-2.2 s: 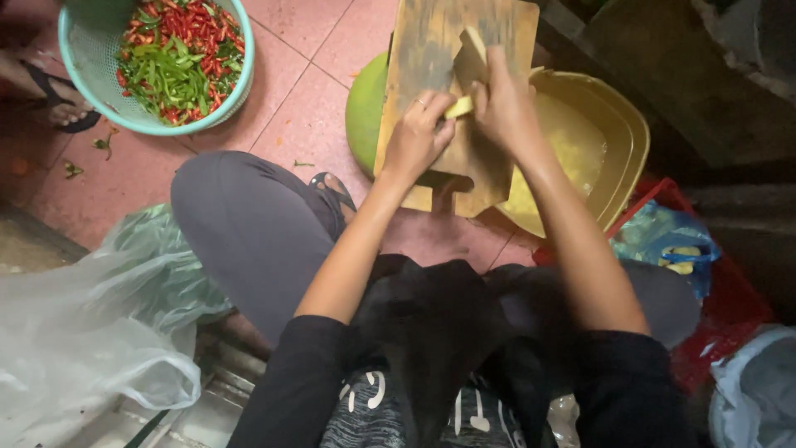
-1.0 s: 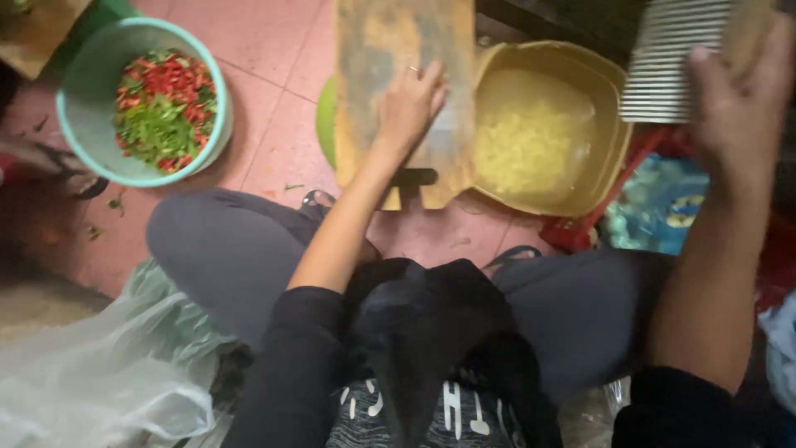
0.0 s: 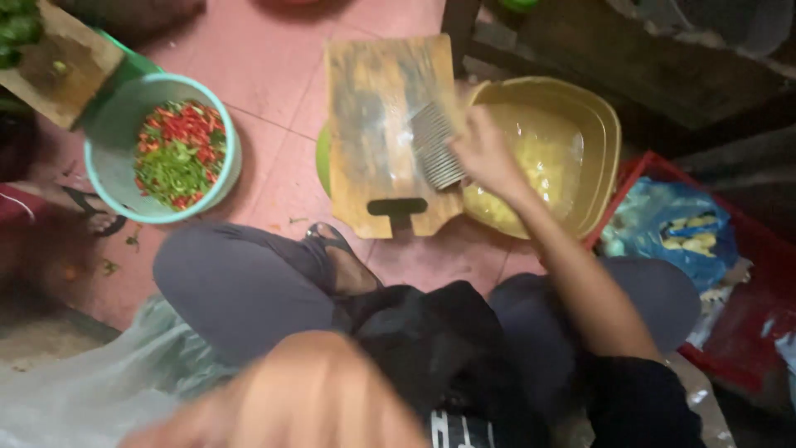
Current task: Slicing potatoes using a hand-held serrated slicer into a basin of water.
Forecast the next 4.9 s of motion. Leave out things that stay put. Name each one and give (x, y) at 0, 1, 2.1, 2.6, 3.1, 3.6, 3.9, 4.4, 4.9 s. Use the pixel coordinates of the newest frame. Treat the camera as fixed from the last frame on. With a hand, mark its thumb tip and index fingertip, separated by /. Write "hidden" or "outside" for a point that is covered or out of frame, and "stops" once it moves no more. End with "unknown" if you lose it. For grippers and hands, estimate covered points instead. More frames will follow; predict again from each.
crinkle slicer with wooden handle: (439, 141) (376, 83) stops
blue plastic bag of peeled potatoes: (669, 230) (697, 249) (723, 228) (447, 130) (192, 38) (297, 134) (274, 120) (279, 144) (303, 147)
left hand: (125, 415)/(269, 416) (289, 316)/(394, 371) outside/(24, 316) unknown
right hand: (457, 133)/(469, 112) (651, 244)/(700, 246) (518, 113)/(520, 99) unknown

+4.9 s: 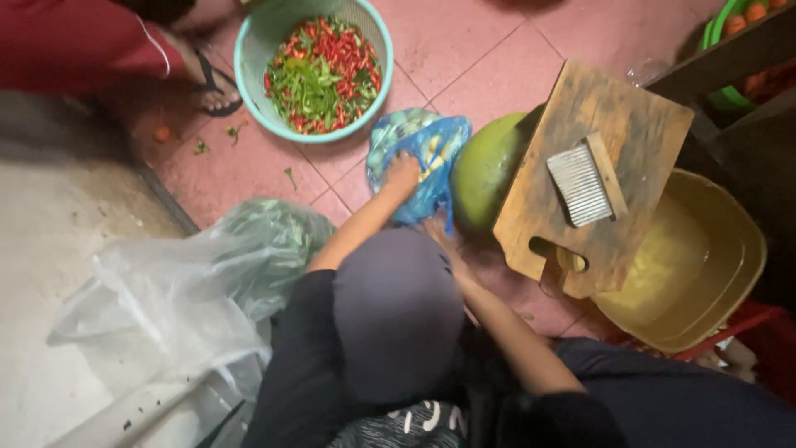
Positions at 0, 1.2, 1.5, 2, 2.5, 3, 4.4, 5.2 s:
crinkle slicer with wooden handle: (587, 180) (584, 188) (602, 184) (617, 177) (747, 213) (789, 235) outside outside
blue plastic bag of peeled potatoes: (418, 162) (422, 180) stops
whole peeled potato: hidden (384, 129) (521, 189) (568, 203) (534, 181) (450, 172) (440, 221) (430, 209)
left hand: (410, 171)/(410, 162) (381, 136)/(381, 108) (511, 212)/(511, 158) (569, 193)/(576, 182) (546, 155)/(543, 148) (440, 139)/(454, 141) (447, 180)/(454, 199) (426, 171)/(437, 210)
right hand: (429, 245)/(428, 238) (583, 218)/(624, 187) (608, 216)/(631, 206) (616, 195)/(637, 191) (749, 223)/(770, 219) (793, 244)/outside outside outside

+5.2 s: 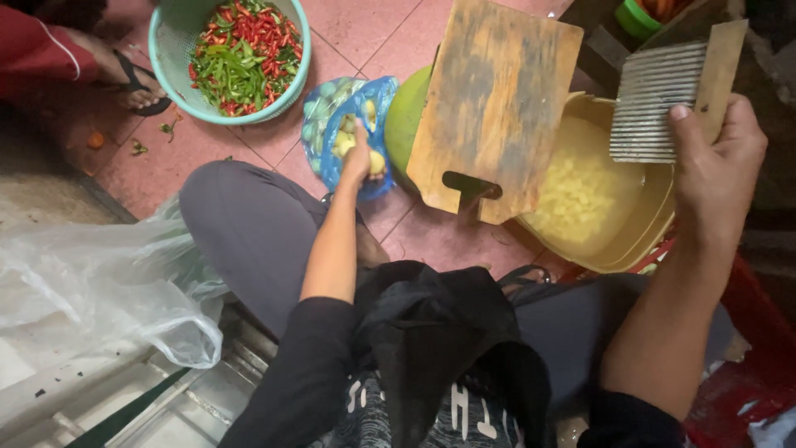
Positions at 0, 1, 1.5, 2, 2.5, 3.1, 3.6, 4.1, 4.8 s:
crinkle slicer with wooden handle: (675, 98) (707, 100) (700, 102) (478, 175) (476, 188) (481, 180) (476, 182) (482, 176) (535, 177)
whole peeled potato: (374, 162) (475, 106) (475, 109) (479, 109) (483, 113) (470, 108) (471, 109) (476, 110) (394, 71)
left hand: (363, 122)/(384, 163) (455, 92)/(492, 97) (454, 92)/(490, 95) (454, 90)/(482, 89) (461, 110)/(480, 91) (444, 110)/(462, 85) (445, 108)/(465, 87) (455, 117)/(470, 97) (365, 63)/(389, 58)
right hand: (678, 106)/(689, 98) (732, 111)/(720, 108) (695, 122)/(712, 110) (492, 194)/(488, 160) (494, 172)/(509, 127) (485, 173)/(530, 119) (488, 180)/(514, 121) (490, 172)/(515, 117) (522, 215)/(501, 176)

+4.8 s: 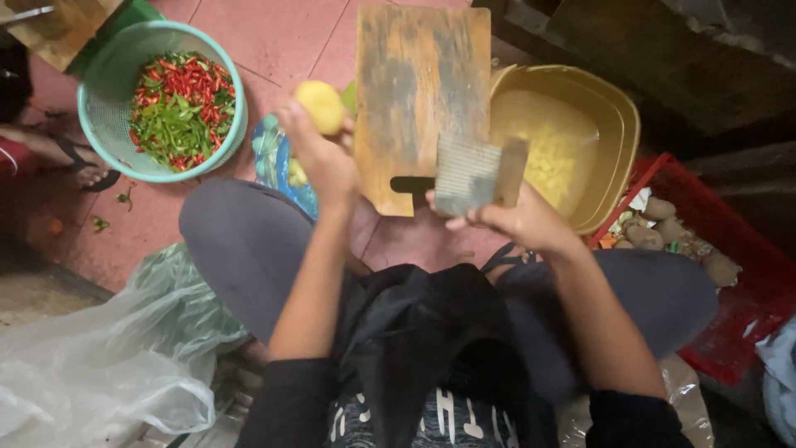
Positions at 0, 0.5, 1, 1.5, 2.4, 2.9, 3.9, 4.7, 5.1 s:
crinkle slicer with wooden handle: (479, 175) (455, 258) (449, 261) (482, 248) (489, 82) (444, 61) (423, 69) (414, 62) (412, 67)
whole peeled potato: (320, 107) (296, 80) (311, 87) (361, 81) (410, 112) (417, 122) (414, 114) stops
left hand: (288, 108)/(312, 96) (263, 73)/(282, 55) (280, 78)/(299, 60) (340, 76)/(357, 58) (420, 132)/(403, 86) (419, 130)/(414, 111) (415, 120)/(410, 112) (412, 120)/(412, 113) (408, 119)/(405, 116)
right hand: (475, 214)/(447, 182) (476, 275)/(462, 233) (477, 277)/(447, 238) (475, 270)/(467, 251) (492, 108)/(513, 86) (444, 85)/(469, 83) (429, 95)/(438, 77) (424, 86)/(439, 71) (424, 90)/(432, 71)

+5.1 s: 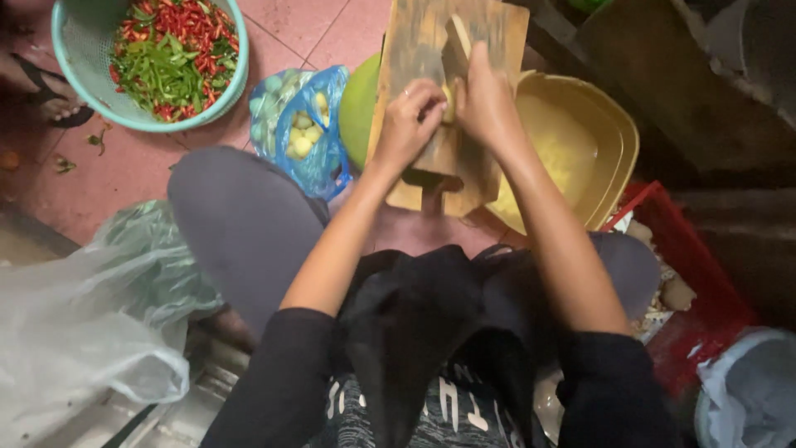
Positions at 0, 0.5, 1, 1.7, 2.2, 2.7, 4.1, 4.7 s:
crinkle slicer with wooden handle: (456, 50) (454, 54) (462, 74) (443, 48) (505, 74) (619, 81) (484, 73) (481, 69)
potato slice: hidden hidden hidden hidden hidden (463, 98) (470, 124) (467, 120)
thick potato slice: hidden hidden hidden hidden hidden (423, 46) (393, 46) (393, 46)
left hand: (443, 105)/(440, 101) (444, 111)/(440, 107) (446, 111)/(443, 108) (438, 106)/(439, 100) (448, 126)/(442, 84) (426, 67)/(432, 20) (463, 133)/(470, 118) (467, 128)/(471, 108)
right hand: (463, 77)/(477, 59) (461, 80)/(476, 61) (469, 79)/(481, 55) (447, 87)/(459, 63) (520, 49)/(535, 28) (622, 78)/(633, 67) (487, 100)/(499, 82) (481, 99)/(492, 75)

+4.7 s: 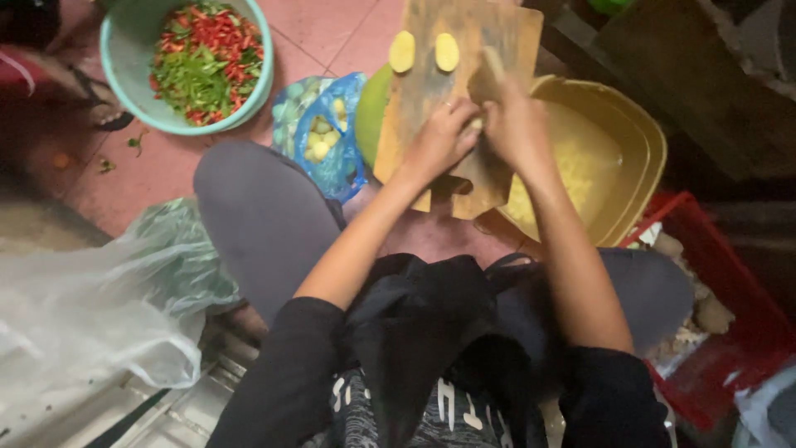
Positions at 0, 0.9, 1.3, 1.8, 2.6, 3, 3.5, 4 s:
crinkle slicer with wooden handle: (488, 75) (659, 95) (637, 94) (611, 101) (477, 76) (464, 80) (546, 82) (503, 102)
thick potato slice: (402, 51) (403, 50) (407, 49) (483, 110) (458, 131) stops
left hand: (475, 131)/(478, 112) (391, 26)/(393, 8) (416, 74)/(408, 23) (485, 130)/(485, 96) (455, 122)/(458, 114) (456, 119)/(458, 111) (449, 129)/(473, 114) (465, 146)/(450, 115)
right hand: (489, 103)/(499, 80) (656, 104)/(679, 87) (634, 96)/(655, 81) (611, 100)/(630, 90) (478, 96)/(493, 78) (465, 106)/(480, 94) (547, 86)/(567, 73) (506, 109)/(525, 91)

